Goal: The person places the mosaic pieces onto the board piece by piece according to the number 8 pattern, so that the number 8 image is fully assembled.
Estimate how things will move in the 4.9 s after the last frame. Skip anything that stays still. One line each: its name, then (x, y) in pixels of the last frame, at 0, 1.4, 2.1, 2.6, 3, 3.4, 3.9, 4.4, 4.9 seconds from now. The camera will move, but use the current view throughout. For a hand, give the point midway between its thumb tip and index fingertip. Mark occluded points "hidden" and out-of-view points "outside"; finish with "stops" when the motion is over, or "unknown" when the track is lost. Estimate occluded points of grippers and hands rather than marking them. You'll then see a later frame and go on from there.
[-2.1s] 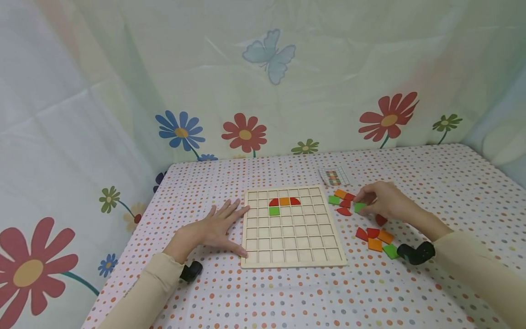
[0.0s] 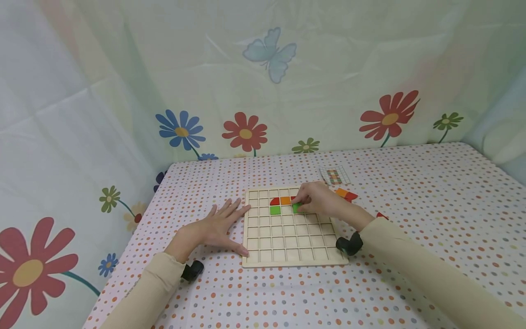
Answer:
red quarter-circle tile: (344, 211) (344, 211) (344, 211) (344, 211) (344, 211) (343, 210) (345, 211) (339, 208) (303, 212)
right hand: (307, 209) (305, 211) (310, 209) (345, 211) (359, 211) (355, 213) (356, 214) (346, 212) (310, 215)

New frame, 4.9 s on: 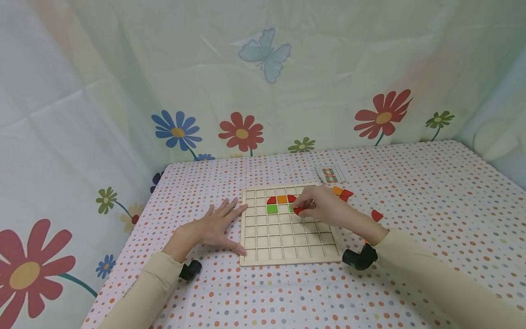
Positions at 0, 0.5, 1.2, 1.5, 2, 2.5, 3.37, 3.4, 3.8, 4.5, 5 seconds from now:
red quarter-circle tile: (299, 210) (275, 216) stops
orange square tile: hidden hidden hidden hidden hidden hidden (369, 241) (369, 241) (369, 241) (355, 232) (298, 212)
right hand: (306, 213) (285, 214) (283, 215) (283, 216) (287, 217) (334, 222) (379, 242) (379, 242) (379, 243) (361, 233) (307, 211)

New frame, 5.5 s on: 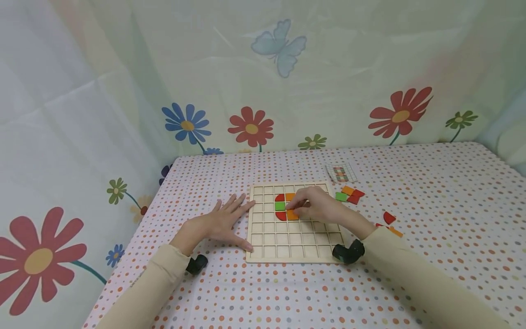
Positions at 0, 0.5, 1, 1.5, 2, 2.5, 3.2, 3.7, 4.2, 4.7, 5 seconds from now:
red quarter-circle tile: (368, 232) (368, 232) (368, 232) (368, 232) (368, 232) (368, 231) (367, 230) (351, 217) (317, 209) (305, 215) (305, 215)
right hand: (302, 212) (301, 215) (300, 215) (301, 216) (342, 222) (377, 232) (374, 235) (358, 224) (323, 215) (312, 212) (312, 212)

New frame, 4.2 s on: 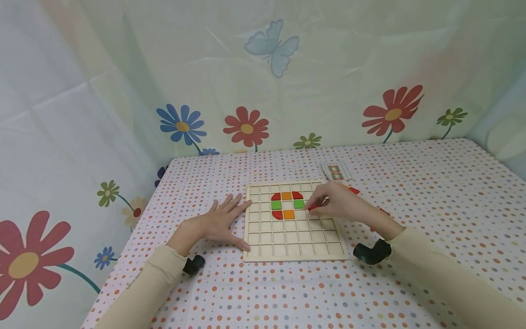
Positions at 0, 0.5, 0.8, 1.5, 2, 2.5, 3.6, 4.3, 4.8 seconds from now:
red quarter-circle tile: (313, 207) (301, 213) stops
orange square tile: (342, 188) (342, 188) (342, 188) (342, 188) (342, 188) (342, 188) (342, 186) (341, 185) (298, 212)
right hand: (319, 213) (308, 210) (308, 210) (310, 213) (329, 204) (354, 185) (352, 187) (349, 186) (309, 211)

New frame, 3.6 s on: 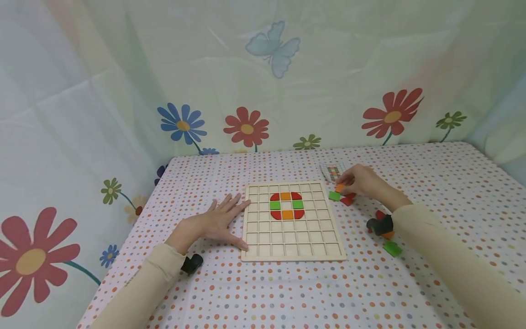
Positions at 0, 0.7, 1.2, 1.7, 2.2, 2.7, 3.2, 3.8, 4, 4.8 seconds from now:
orange square tile: (340, 187) (340, 187) (297, 212) (289, 225) stops
right hand: (351, 189) (348, 187) (307, 211) (298, 223) (298, 224) (297, 225) (301, 227) (352, 206) (356, 205) (357, 208)

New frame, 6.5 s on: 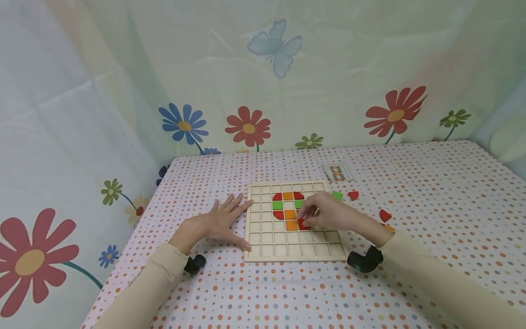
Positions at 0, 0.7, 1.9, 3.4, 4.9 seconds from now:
red quarter-circle tile: (378, 227) (378, 227) (378, 227) (375, 226) (359, 218)
right hand: (313, 223) (313, 225) (388, 239) (383, 226) (365, 225)

